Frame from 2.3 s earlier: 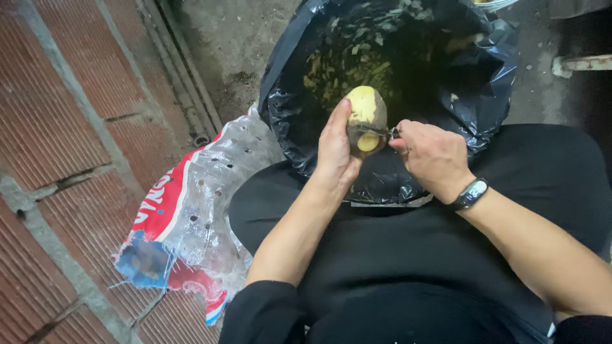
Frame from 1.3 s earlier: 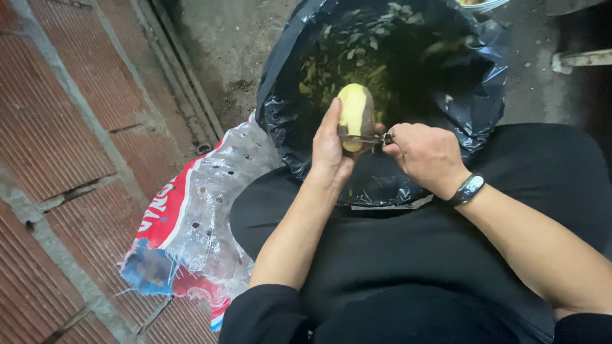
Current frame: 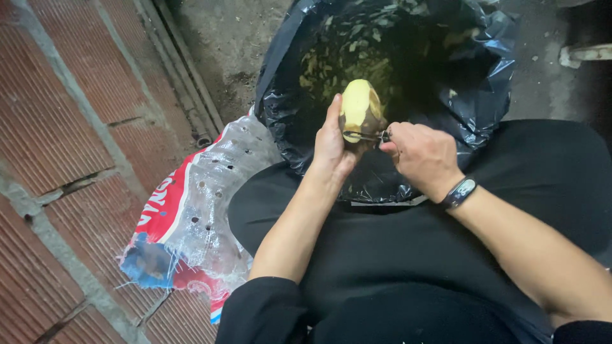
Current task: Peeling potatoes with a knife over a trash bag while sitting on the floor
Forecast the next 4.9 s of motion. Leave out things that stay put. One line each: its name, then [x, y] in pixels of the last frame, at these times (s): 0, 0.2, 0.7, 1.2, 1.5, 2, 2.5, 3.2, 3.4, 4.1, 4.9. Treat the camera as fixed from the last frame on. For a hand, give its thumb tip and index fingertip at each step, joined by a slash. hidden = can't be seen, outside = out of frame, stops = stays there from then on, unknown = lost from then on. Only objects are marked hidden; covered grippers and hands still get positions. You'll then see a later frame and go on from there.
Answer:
large potato: [361, 115] [361, 114] [374, 124] [361, 121] [373, 134] [362, 129] [365, 121] [367, 129] [370, 134] [353, 119] [348, 114]
metal peeler knife: [375, 137] [376, 125] [394, 90] [382, 114] [393, 93] [388, 107] [393, 87] [384, 111] [390, 95] [387, 124] [391, 118]
left hand: [334, 94]/[354, 103] [335, 95]/[351, 104] [349, 103]/[370, 117] [336, 97]/[364, 110] [358, 111]/[372, 116] [351, 109]/[359, 99] [354, 102]/[373, 98] [353, 103]/[366, 119] [354, 110]/[366, 121] [327, 88]/[357, 103] [322, 92]/[349, 92]
right hand: [380, 147]/[397, 139] [379, 136]/[394, 136] [402, 93]/[411, 108] [390, 126]/[400, 122] [402, 101]/[414, 108] [400, 113]/[411, 118] [404, 92]/[407, 107] [393, 118]/[404, 120] [398, 106]/[416, 111] [396, 128]/[400, 131] [392, 118]/[397, 118]

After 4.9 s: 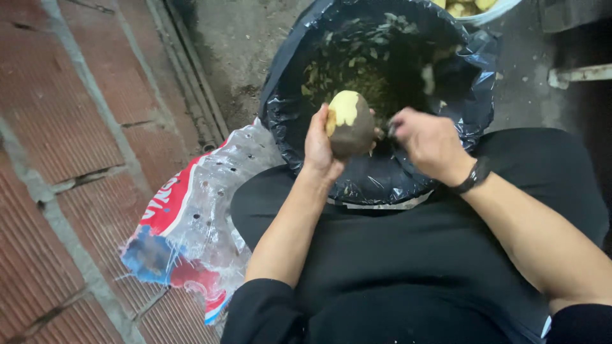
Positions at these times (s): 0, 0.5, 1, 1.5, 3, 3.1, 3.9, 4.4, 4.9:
large potato: [350, 124] [359, 131] [373, 168] [364, 158] [374, 154] [359, 150] [374, 142] [354, 125] [377, 125]
metal peeler knife: [390, 129] [378, 138] [406, 123] [382, 157] [379, 114] [380, 116] [394, 113] [400, 95] [401, 102]
left hand: [326, 102]/[352, 104] [331, 109]/[355, 117] [345, 144]/[373, 147] [347, 141]/[354, 139] [356, 132]/[370, 135] [344, 132]/[357, 130] [394, 155]/[374, 121] [344, 119]/[337, 117] [403, 149]/[366, 108]
right hand: [392, 129]/[396, 129] [387, 145]/[395, 141] [412, 127]/[411, 130] [393, 167]/[403, 159] [389, 120]/[397, 125] [390, 120]/[393, 124] [404, 117]/[417, 123] [415, 101]/[411, 117] [413, 110]/[410, 119]

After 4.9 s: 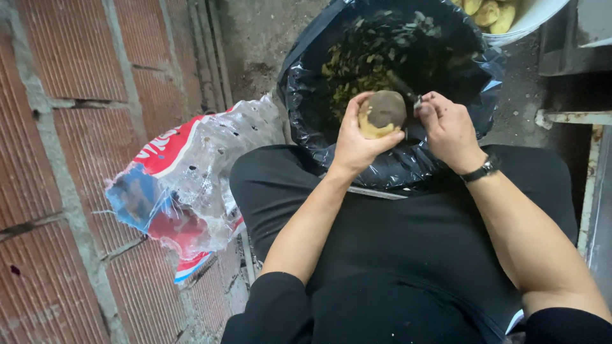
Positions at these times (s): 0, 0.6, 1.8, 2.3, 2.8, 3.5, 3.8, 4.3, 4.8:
large potato: [382, 114] [381, 121] [391, 125] [380, 115] [378, 117] [358, 115] [356, 122] [351, 126] [365, 133]
metal peeler knife: [409, 94] [395, 122] [405, 105] [405, 130] [399, 131] [382, 102] [376, 127] [382, 130] [395, 109]
left hand: [404, 141]/[373, 95] [402, 142]/[379, 103] [405, 147]/[388, 101] [401, 141]/[378, 90] [398, 142]/[374, 98] [377, 137]/[354, 91] [375, 142]/[349, 95] [368, 146]/[346, 99] [378, 153]/[360, 105]
right hand: [421, 103]/[415, 112] [399, 131]/[416, 130] [414, 115]/[425, 113] [408, 138]/[416, 132] [404, 140]/[414, 138] [391, 109]/[405, 118] [390, 132]/[397, 132] [378, 138]/[396, 136] [404, 117]/[416, 124]

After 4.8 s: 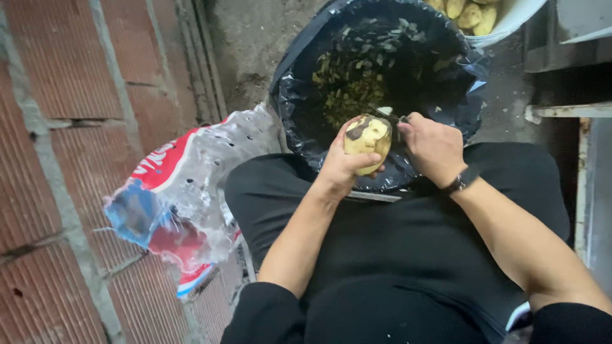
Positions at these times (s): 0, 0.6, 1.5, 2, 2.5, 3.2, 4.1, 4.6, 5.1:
large potato: [367, 142] [363, 139] [374, 140] [377, 144] [381, 143] [386, 140] [392, 138] [420, 157] [399, 142]
metal peeler knife: [394, 118] [396, 129] [388, 156] [390, 141] [404, 118] [400, 151] [407, 151] [410, 127] [413, 155]
left hand: [381, 161]/[360, 116] [374, 153]/[356, 119] [394, 164]/[367, 114] [394, 166]/[370, 124] [401, 166]/[375, 123] [405, 161]/[377, 123] [405, 160]/[382, 121] [427, 181]/[411, 135] [409, 163]/[389, 125]
right hand: [403, 124]/[414, 131] [393, 133]/[405, 142] [396, 164]/[411, 157] [401, 146]/[414, 150] [405, 120]/[417, 128] [408, 156]/[421, 154] [412, 157]/[426, 152] [421, 131]/[435, 138] [418, 161]/[430, 153]

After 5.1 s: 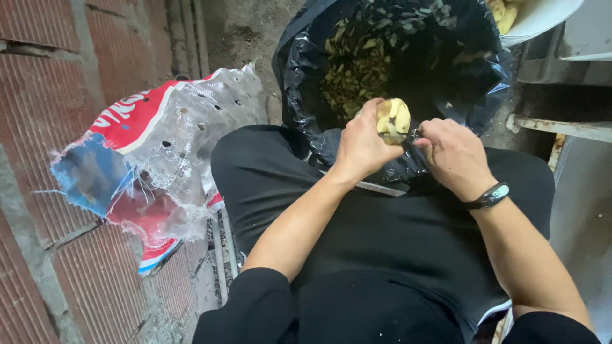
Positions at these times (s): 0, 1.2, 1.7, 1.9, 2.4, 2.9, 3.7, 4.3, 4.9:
large potato: [393, 120] [392, 115] [384, 110] [386, 111] [389, 105] [397, 126] [396, 129] [381, 111] [381, 110]
metal peeler knife: [406, 136] [417, 95] [397, 120] [400, 116] [433, 85] [406, 91] [404, 95] [405, 109] [402, 102]
left hand: [400, 144]/[385, 100] [398, 145]/[398, 86] [392, 136]/[381, 84] [394, 139]/[382, 89] [404, 140]/[386, 77] [409, 155]/[392, 107] [411, 158]/[400, 107] [398, 140]/[382, 94] [399, 141]/[385, 97]
right hand: [411, 143]/[423, 136] [424, 106]/[430, 105] [404, 128]/[418, 120] [403, 127]/[419, 122] [446, 88]/[440, 109] [422, 94]/[414, 112] [416, 102]/[428, 116] [416, 117]/[428, 125] [419, 104]/[426, 120]

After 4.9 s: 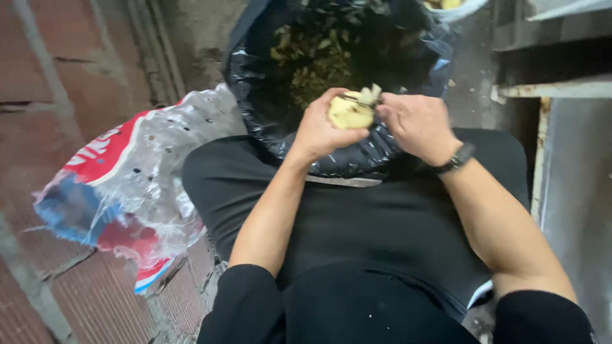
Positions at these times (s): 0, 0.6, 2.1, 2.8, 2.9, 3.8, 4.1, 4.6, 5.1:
large potato: [350, 112] [363, 122] [375, 129] [361, 117] [368, 125] [355, 120] [349, 114] [356, 106] [358, 104]
metal peeler knife: [369, 102] [389, 110] [407, 72] [389, 105] [392, 92] [388, 81] [383, 87] [371, 115] [400, 109]
left hand: [370, 140]/[353, 99] [374, 150]/[360, 105] [386, 155]/[372, 101] [380, 139]/[362, 98] [387, 150]/[373, 102] [371, 146]/[341, 86] [342, 112]/[345, 81] [374, 134]/[353, 82] [379, 134]/[356, 79]
right hand: [383, 102]/[395, 117] [393, 114]/[406, 124] [396, 92]/[399, 91] [388, 113]/[404, 119] [396, 103]/[411, 112] [398, 90]/[398, 98] [396, 93]/[395, 113] [379, 124]/[392, 126] [406, 109]/[405, 120]

